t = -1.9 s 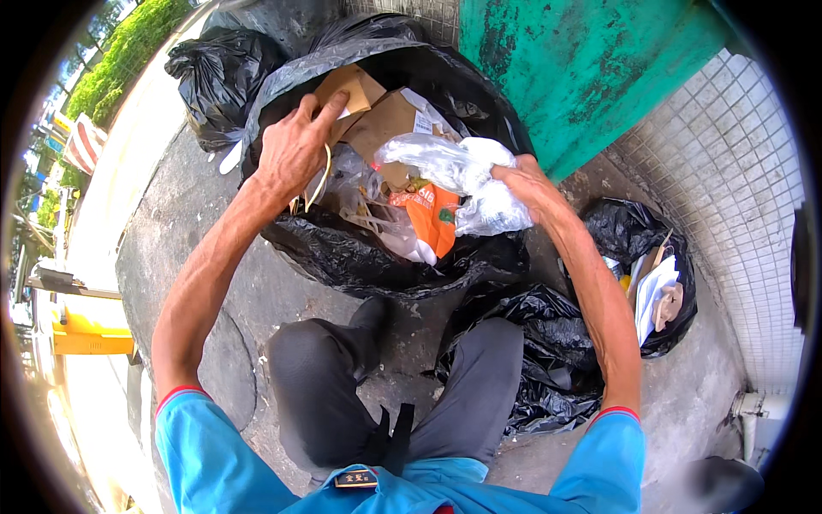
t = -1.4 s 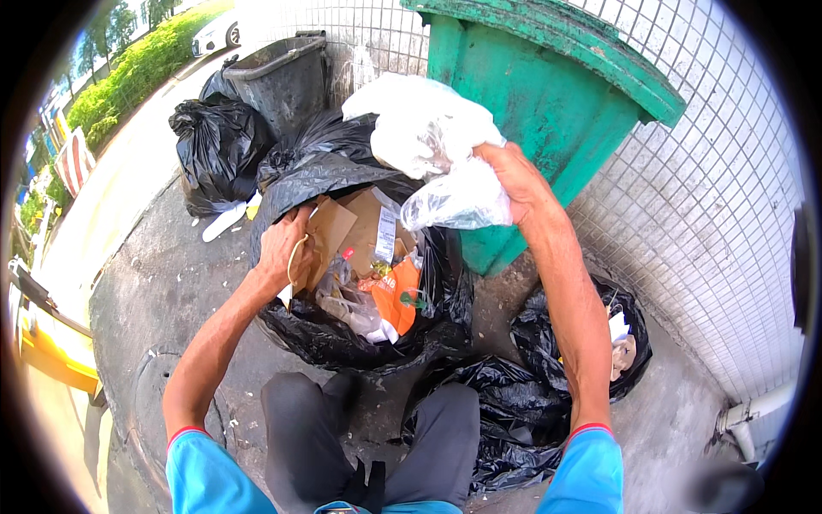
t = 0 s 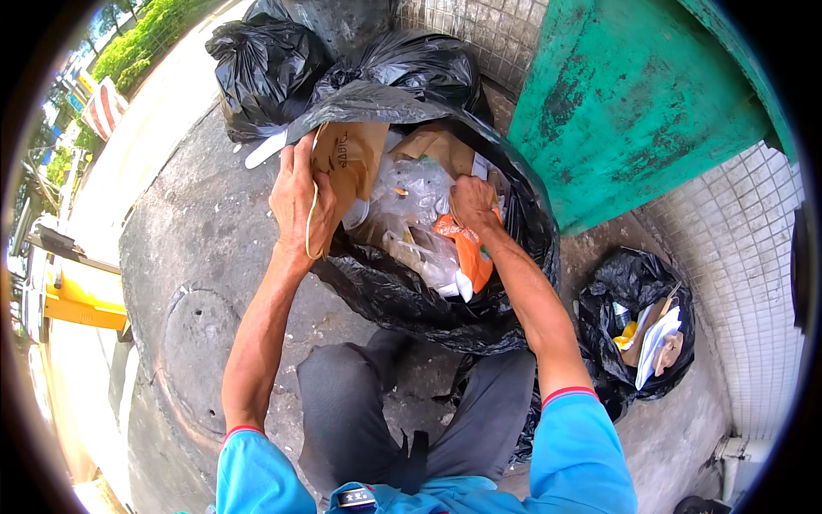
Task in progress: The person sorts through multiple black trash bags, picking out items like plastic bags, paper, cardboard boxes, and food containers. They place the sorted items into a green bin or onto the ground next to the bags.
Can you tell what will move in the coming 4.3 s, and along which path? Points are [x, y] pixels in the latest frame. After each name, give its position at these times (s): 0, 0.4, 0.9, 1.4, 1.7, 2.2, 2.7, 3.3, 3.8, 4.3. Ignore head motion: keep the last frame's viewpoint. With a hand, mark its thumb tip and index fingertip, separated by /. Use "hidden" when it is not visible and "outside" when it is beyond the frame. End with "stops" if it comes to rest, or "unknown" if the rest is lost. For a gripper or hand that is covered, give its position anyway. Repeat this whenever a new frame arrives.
large black trash bag: [424, 231] [428, 242] [432, 247] [432, 202] [455, 141] stops
brown paper bag with % logo: [347, 164] [347, 156] [343, 163] [338, 221] [335, 138] hidden hidden hidden hidden hidden
plain brown paper bag with red sticker: [437, 152] [478, 198] [426, 228] [402, 238] [408, 237] hidden hidden hidden hidden hidden
translucent plastic bag of rubbish: [414, 190] [421, 181] [368, 203] [348, 218] [355, 210] hidden hidden [699, 19] hidden hidden
left hand: [313, 171]/[314, 129] [331, 143]/[329, 105] [330, 169]/[330, 143] [342, 165]/[346, 151] [324, 153]/[335, 137] unknown
right hand: [452, 190]/[460, 187] [495, 146]/[499, 142] [477, 179]/[479, 193] [444, 234]/[435, 236] [446, 255]/[436, 257] outside/[482, 60] unknown

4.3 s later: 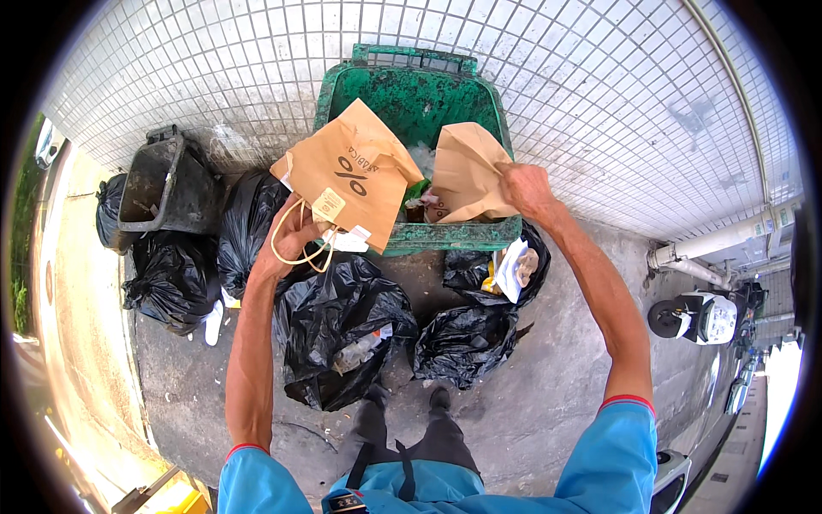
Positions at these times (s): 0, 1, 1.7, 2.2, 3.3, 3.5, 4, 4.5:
brown paper bag with % logo: [349, 173] [353, 183] [357, 190] [378, 191] [388, 175] [408, 150] [423, 148] [477, 122]
plain brown paper bag with red sticker: [470, 173] [466, 209] [425, 171] [476, 142] [463, 114] [498, 93] [492, 78] [447, 81]
white paper receipt: hidden hidden hidden [370, 256] [392, 232] [390, 197] [385, 180] [394, 150]
left hand: [325, 226]/[326, 185] [332, 238]/[341, 204] [351, 240]/[361, 204] [306, 197]/[338, 181] [367, 178]/[371, 167] [378, 169]/[377, 168] [383, 180]/[385, 183] [385, 151]/[353, 130]
right hand: [509, 168]/[504, 156] [508, 215]/[497, 213] [449, 186]/[445, 190] [485, 171]/[476, 164] [474, 152]/[464, 154] [498, 128]/[488, 128] [501, 109]/[496, 121] [491, 96]/[500, 103]

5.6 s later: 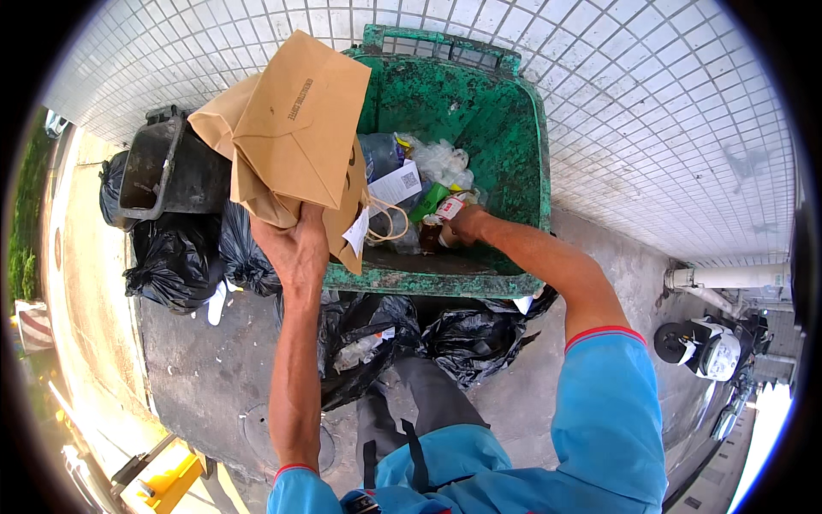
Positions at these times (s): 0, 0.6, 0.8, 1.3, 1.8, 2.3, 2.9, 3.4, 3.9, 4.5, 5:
brown paper bag with % logo: [308, 141] [274, 174] [300, 157] [317, 158] [305, 155] [342, 143] [370, 161] [385, 168] [392, 171] [377, 147] [342, 127]
plain brown paper bag with red sticker: [231, 128] [187, 175] [225, 149] [241, 136] [226, 141] [252, 129] [301, 197] [318, 185] [345, 185] [329, 140] [276, 178]
brown paper coffee cups: [452, 231] [450, 212] [463, 208] [468, 170] [468, 199] [478, 185] [410, 239] [417, 224] [422, 203] [419, 190] [412, 212]
white cup lid with straw: hidden [434, 212] [443, 203] [448, 166] [454, 193] [461, 146] [394, 198] [391, 174] [421, 153] [465, 170] hidden
left hand: [319, 185]/[286, 166] [277, 227]/[256, 215] [307, 216]/[279, 198] [322, 210]/[300, 195] [300, 207]/[286, 194] [324, 192]/[299, 166] [389, 212]/[371, 183] [401, 192]/[377, 179] [414, 187]/[400, 181] [403, 177]/[385, 159] [375, 198]/[352, 169]
right hand: [466, 241]/[461, 229] [464, 235]/[465, 210] [469, 226]/[473, 196] [476, 172]/[477, 163] [470, 201]/[479, 185] [462, 176]/[463, 156] [396, 224]/[398, 201] [403, 206]/[411, 201] [420, 186]/[421, 192] [451, 171]/[471, 176] [388, 219]/[424, 173]

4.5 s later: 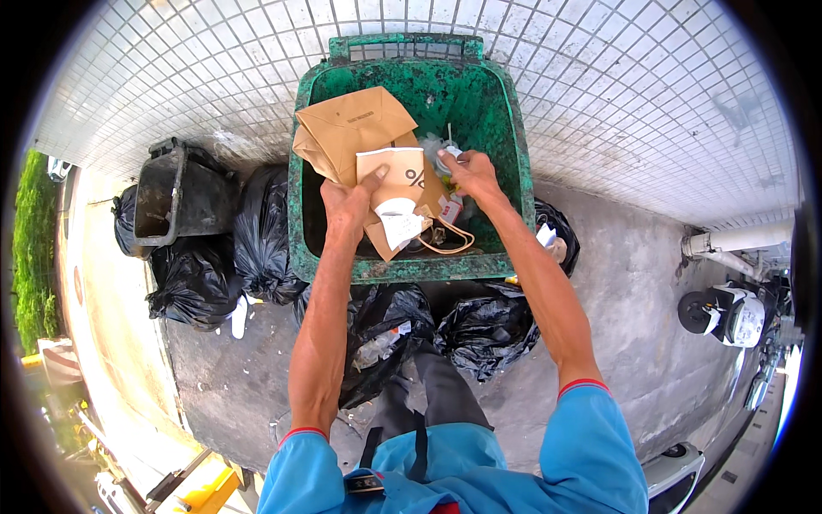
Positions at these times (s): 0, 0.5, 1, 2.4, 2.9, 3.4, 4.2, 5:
brown paper bag with % logo: [360, 148] [335, 138] [481, 269] [545, 253] [519, 246] [516, 244] [532, 264] [532, 264]
plain brown paper bag with red sticker: [312, 148] [263, 187] [382, 229] [529, 234] hidden hidden hidden hidden
brown paper coffee cups: [392, 180] [368, 194] [471, 330] [540, 261] [516, 259] [515, 255] hidden hidden
black trash bag of paper scraps: [552, 242] [552, 242] [552, 242] [511, 244] [519, 250] [515, 246] [517, 241] [529, 266]
left hand: [384, 171]/[367, 157] [352, 192]/[332, 170] [464, 321]/[436, 269] [478, 252]/[475, 248] [500, 222]/[500, 219] [488, 213]/[487, 207] [483, 182]/[477, 180] [475, 286]/[467, 283]
right hand: [434, 160]/[458, 163] [368, 210]/[404, 164] [467, 336]/[467, 305] [538, 263]/[543, 267] [516, 264]/[528, 264] [516, 261]/[526, 259] [586, 257]/[583, 258] [580, 256]/[583, 247]

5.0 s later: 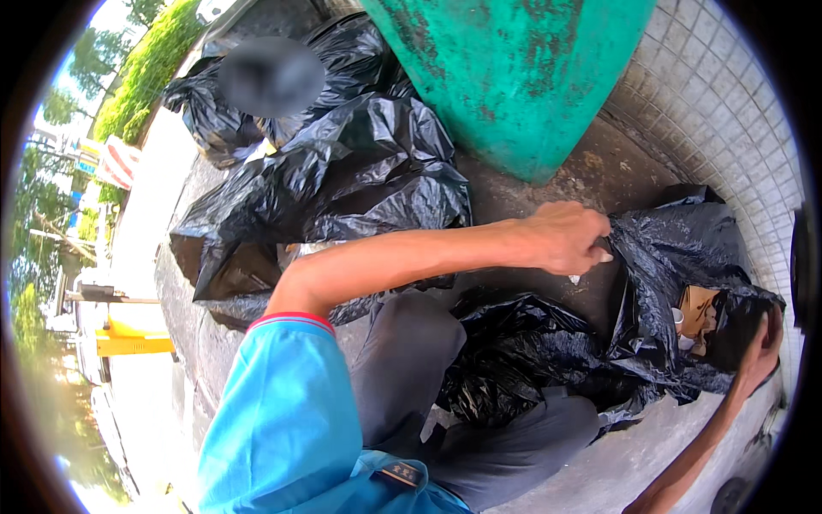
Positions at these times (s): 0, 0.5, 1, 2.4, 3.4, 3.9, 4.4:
large black trash bag: [327, 206] [352, 222] [384, 222] [354, 230] [362, 229] stops
plastic takeaway bag with food scraps: [339, 260] [339, 260] [339, 260] [356, 256] [335, 253] [338, 237] [341, 235]
clear plastic food container: hidden hidden hidden hidden hidden [365, 174] [405, 149]
left hand: [596, 248]/[582, 235] [344, 327]/[333, 318] [338, 278]/[338, 265] [328, 256]/[315, 245] [278, 200]/[278, 206] [298, 188]/[289, 213] [306, 182]/[288, 200]
right hand: [762, 324]/[769, 312] [388, 245]/[388, 238] [434, 169]/[452, 152] [387, 259]/[400, 262] [339, 238]/[335, 230] [386, 170]/[386, 165] [443, 164]/[443, 165]

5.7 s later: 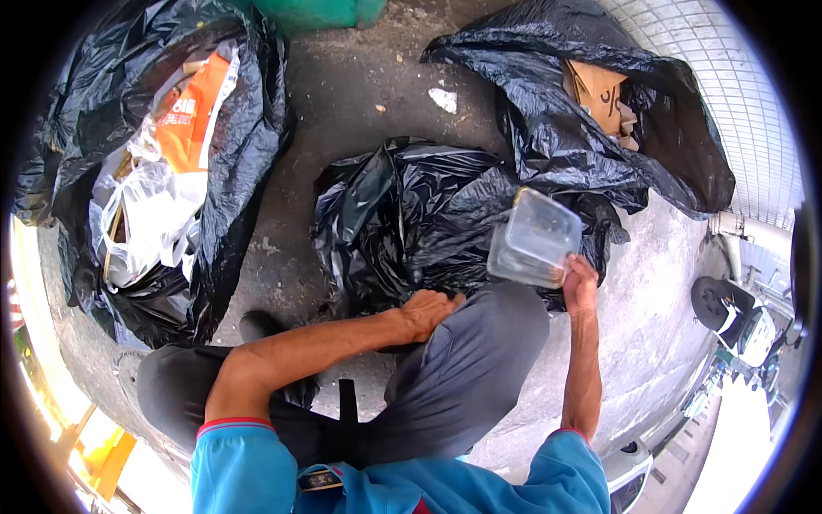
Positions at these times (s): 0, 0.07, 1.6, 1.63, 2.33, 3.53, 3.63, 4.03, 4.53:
plastic takeaway bag with food scraps: [144, 212] [144, 212] [145, 206] [146, 207] [132, 214] [123, 248] stops
clear plastic food container: [534, 238] [553, 238] hidden hidden hidden hidden hidden hidden hidden
clear rectangular container with sauce stains: hidden hidden hidden hidden [109, 181] [131, 141] [125, 134] [100, 118] [120, 173]
white rectangular container lid: hidden hidden hidden hidden [95, 227] [95, 228] [85, 225] [88, 207] [103, 194]
left hand: [445, 324]/[446, 311] [445, 336]/[452, 322] [138, 252]/[136, 246] [141, 254]/[139, 248] [128, 259]/[105, 238] [80, 244]/[85, 243] [68, 242]/[77, 242] [63, 255]/[71, 253] [72, 239]/[78, 234]
right hand: [572, 256]/[567, 257] [586, 260]/[581, 263] [115, 209]/[116, 200] [124, 205]/[122, 197] [113, 158]/[124, 149] [165, 107]/[166, 121] [171, 97]/[170, 112] [151, 106]/[152, 124] [152, 131]/[162, 148]

